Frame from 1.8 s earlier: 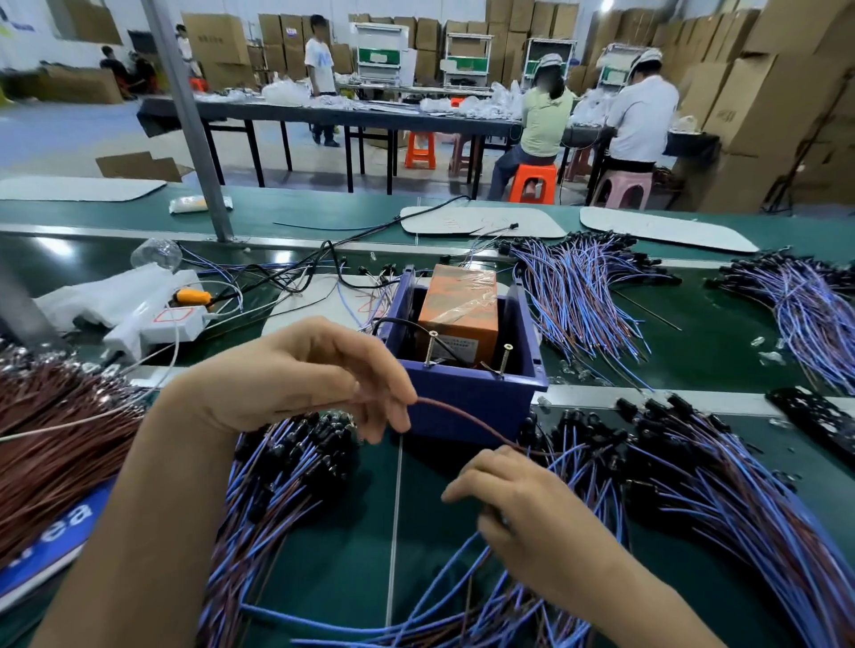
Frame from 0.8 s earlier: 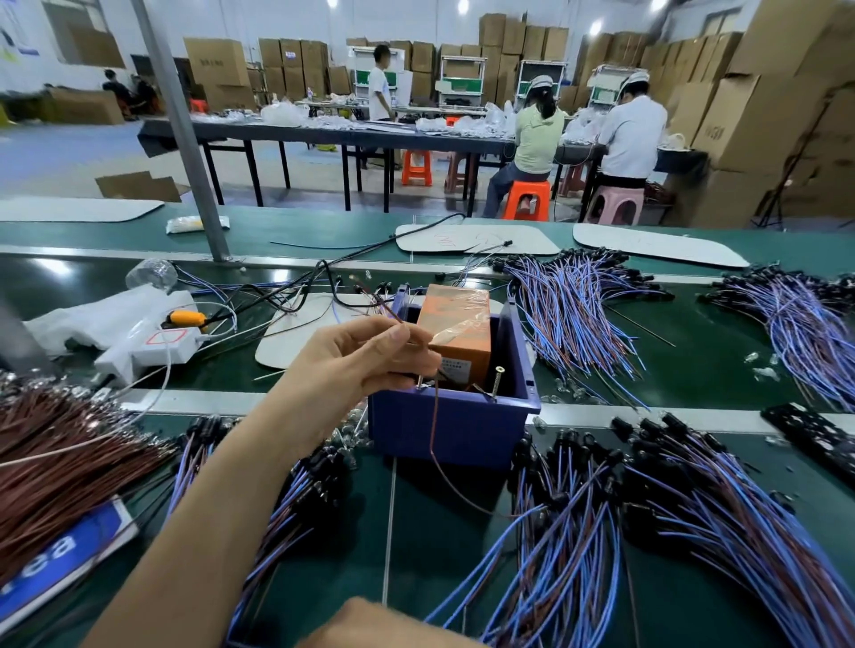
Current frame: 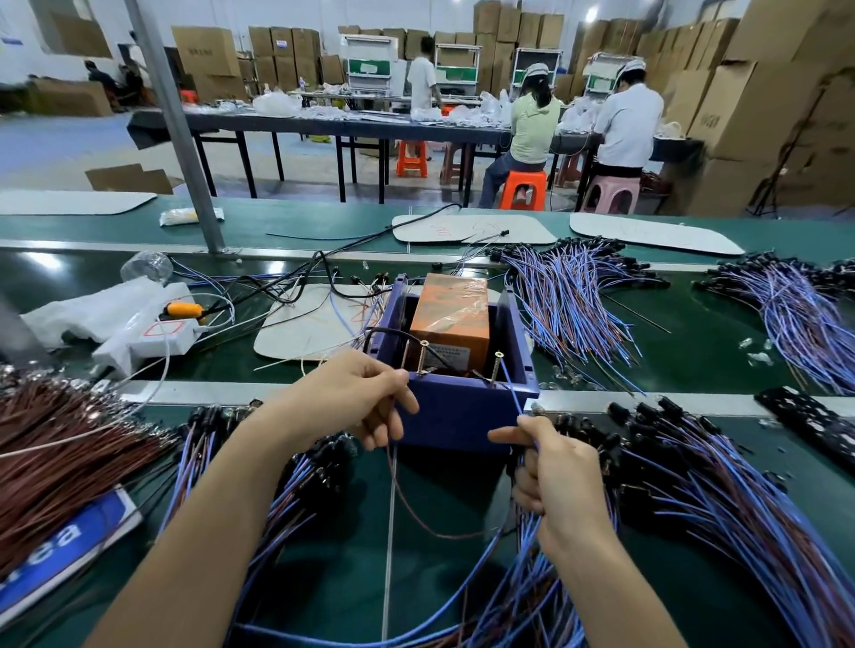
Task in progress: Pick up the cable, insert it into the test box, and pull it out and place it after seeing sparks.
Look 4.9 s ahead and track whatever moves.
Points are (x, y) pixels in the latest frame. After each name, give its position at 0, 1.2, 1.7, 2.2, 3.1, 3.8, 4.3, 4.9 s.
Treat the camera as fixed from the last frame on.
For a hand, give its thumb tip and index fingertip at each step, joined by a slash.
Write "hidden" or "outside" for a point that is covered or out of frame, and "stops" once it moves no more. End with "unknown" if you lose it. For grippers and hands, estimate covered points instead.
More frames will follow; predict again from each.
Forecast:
blue and brown cable with black socket: (468, 536) (469, 553) (461, 531) (465, 593) hidden hidden hidden hidden
blue and brown cable with black socket: hidden hidden hidden hidden hidden hidden (292, 402) (541, 473)
left hand: (406, 370)/(415, 412) (414, 408)/(419, 436) (376, 416)/(400, 424) (463, 489)/(477, 485) outside (233, 566)/(288, 500) (353, 396)/(335, 339) outside
right hand: (519, 416)/(487, 440) (497, 454)/(464, 480) (467, 448)/(423, 507) (478, 522)/(496, 533) (521, 537)/(489, 517) (521, 528)/(489, 516) (517, 472)/(480, 517) (651, 304)/(605, 293)

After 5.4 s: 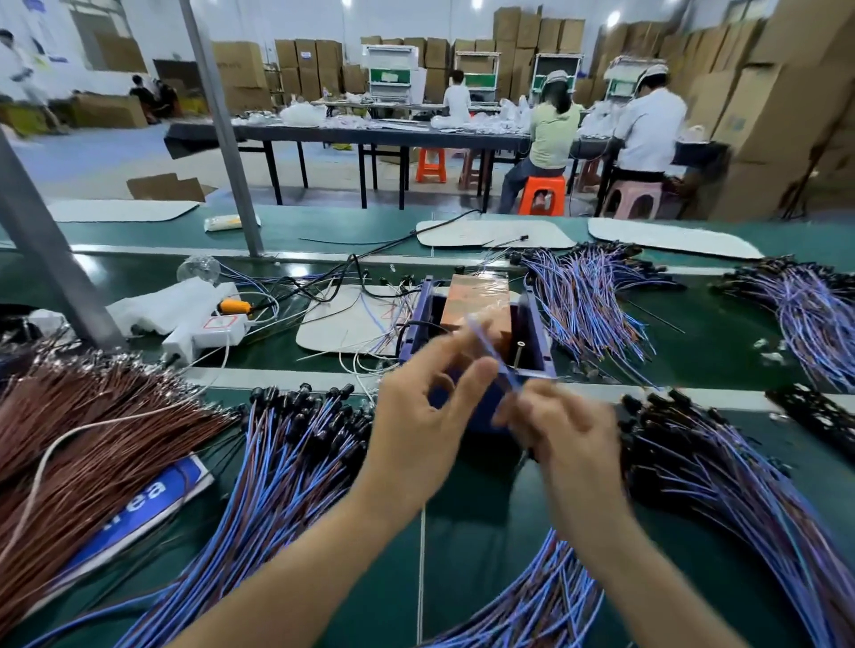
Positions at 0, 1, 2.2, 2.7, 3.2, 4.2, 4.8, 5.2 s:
blue and brown cable with black socket: (514, 390) (487, 492) (491, 504) (497, 494) (497, 493) (507, 472) hidden hidden
left hand: (495, 361)/(501, 327) (482, 404)/(496, 404) (508, 381)/(514, 382) (456, 370)/(462, 375) (451, 369)/(456, 376) (481, 424)/(485, 433) (363, 464)/(368, 432) (437, 432)/(446, 411)
right hand: (513, 399)/(493, 421) (488, 391)/(485, 392) (504, 388)/(503, 394) (511, 378)/(510, 387) (509, 381)/(509, 391) (481, 416)/(477, 421) (405, 544)/(409, 569) (384, 434)/(343, 461)

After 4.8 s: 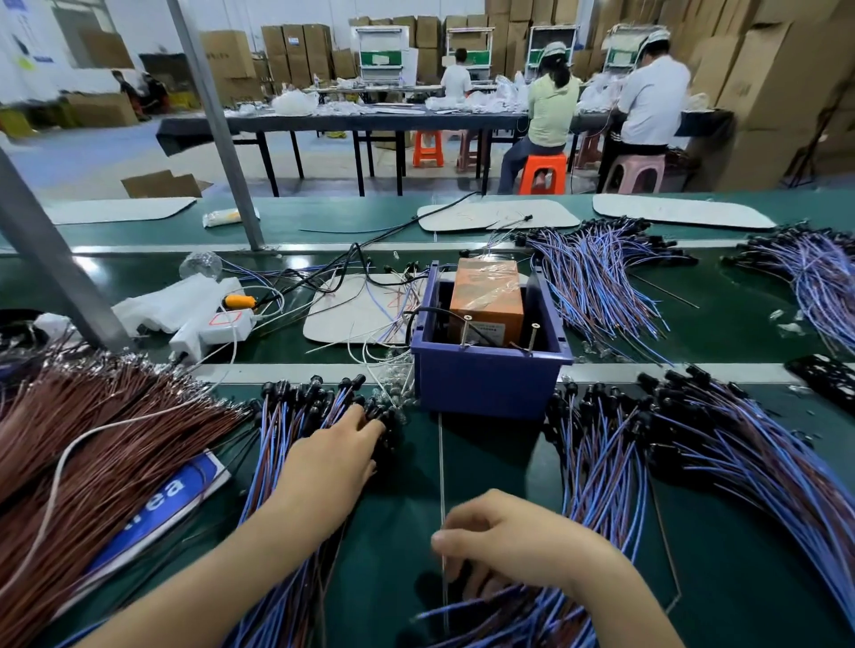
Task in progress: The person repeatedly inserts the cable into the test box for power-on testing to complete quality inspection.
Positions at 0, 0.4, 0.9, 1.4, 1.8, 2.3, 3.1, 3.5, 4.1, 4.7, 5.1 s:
blue and brown cable with black socket: hidden (438, 420) (598, 393) (631, 317) (510, 427) (517, 479) (514, 491) (518, 495) (519, 535) hidden hidden
left hand: (380, 454)/(383, 422) (456, 420)/(465, 398) (499, 532)/(515, 509) (510, 426)/(522, 359) (514, 336)/(531, 327) (517, 374)/(534, 387) (458, 361)/(474, 388) (454, 364)/(470, 391) (431, 390)/(483, 419) (361, 450)/(384, 421) (467, 334)/(474, 287)
right hand: (428, 533)/(433, 557) (402, 424)/(362, 453) (679, 306)/(653, 290) (605, 320)/(579, 309) (499, 444)/(492, 474) (514, 361)/(507, 358) (521, 365)/(510, 372) (525, 367)/(511, 374) (483, 454)/(476, 490) (460, 495)/(455, 513) (437, 378)/(372, 436)

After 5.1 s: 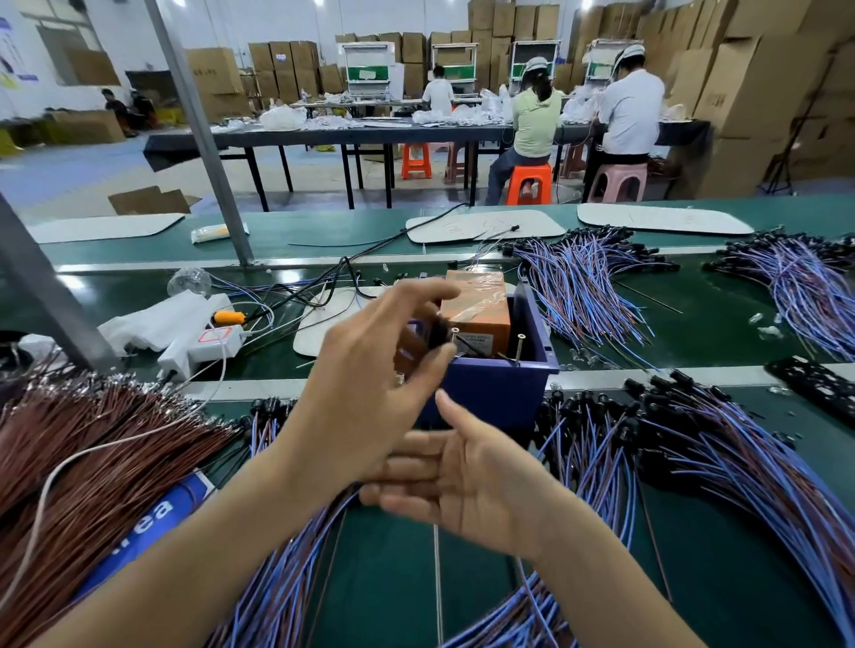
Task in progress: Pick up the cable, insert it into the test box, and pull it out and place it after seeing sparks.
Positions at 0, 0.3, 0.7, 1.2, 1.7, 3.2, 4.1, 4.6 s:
blue and brown cable with black socket: (350, 497) (533, 426) (635, 291) (520, 525) (526, 478) (512, 526) stops
left hand: (452, 348)/(457, 302) (484, 512)/(502, 511) (495, 440)/(519, 403) (488, 404)/(508, 367) (536, 446)/(542, 426) (477, 362)/(486, 371) (447, 365)/(461, 379) (448, 363)/(461, 377)
right hand: (424, 391)/(361, 451) (580, 298)/(538, 295) (612, 263)/(591, 252) (489, 449)/(467, 466) (481, 470)/(461, 483) (480, 383)/(474, 377) (510, 376)/(487, 385) (506, 372)/(482, 380)

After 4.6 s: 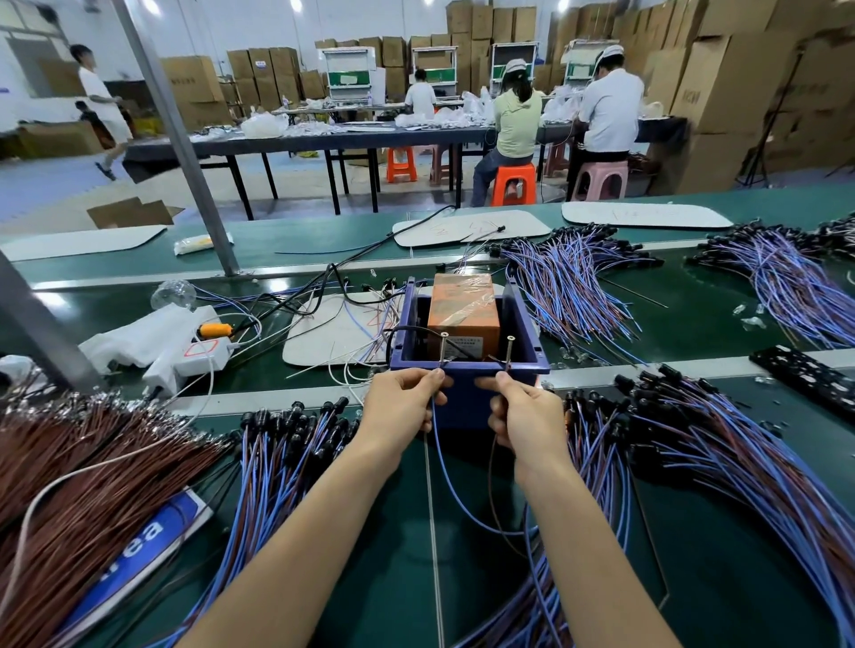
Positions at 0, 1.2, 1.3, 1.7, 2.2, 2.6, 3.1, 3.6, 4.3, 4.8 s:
blue and brown cable with black socket: (505, 532) (503, 573) (502, 588) stops
blue and brown cable with black socket: hidden hidden hidden hidden (367, 457) (411, 436) (576, 404) (585, 361) (471, 514) (480, 514)
left hand: (439, 368)/(453, 381) (363, 421)/(383, 432) (374, 437)/(392, 426) (373, 458)/(389, 421) (403, 409)/(428, 378) (485, 447)/(538, 442) (446, 488)/(496, 493) (482, 467)/(510, 420) (467, 390)/(481, 392) (447, 388)/(459, 391)
right hand: (497, 374)/(473, 383) (429, 497)/(432, 526) (434, 486)/(434, 509) (443, 459)/(431, 470) (421, 431)/(391, 455) (466, 416)/(454, 400) (686, 362)/(709, 332) (597, 323)/(707, 214) (484, 421)/(479, 420) (497, 378)/(487, 384)

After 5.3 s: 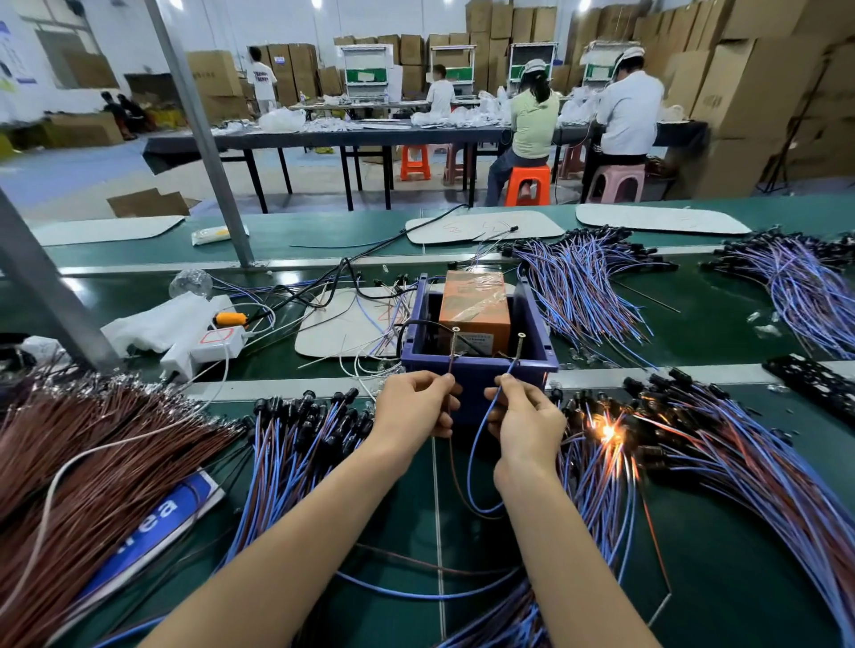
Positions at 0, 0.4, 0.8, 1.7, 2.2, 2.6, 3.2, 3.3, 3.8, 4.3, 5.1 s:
blue and brown cable with black socket: (486, 512) (486, 510) (496, 542) hidden hidden hidden hidden hidden hidden hidden hidden
blue and brown cable with black socket: hidden hidden hidden hidden (483, 414) (591, 388) (598, 349) (566, 400) (487, 469) (509, 464) (496, 492)
left hand: (450, 375)/(463, 390) (448, 375)/(461, 394) (456, 420)/(485, 405) (374, 472)/(384, 433) (520, 493)/(530, 486) (438, 509)/(488, 504) (477, 470)/(519, 433) (477, 437)/(493, 383) (498, 409)/(507, 402) (490, 387)/(498, 391) (448, 382)/(457, 401)
right hand: (502, 376)/(492, 381) (504, 374)/(493, 377) (462, 412)/(467, 429) (464, 510)/(467, 560) (497, 396)/(471, 387) (685, 323)/(661, 313) (631, 307)/(637, 290) (570, 380)/(558, 395) (484, 434)/(462, 447) (488, 408)/(486, 412) (541, 396)/(535, 412)

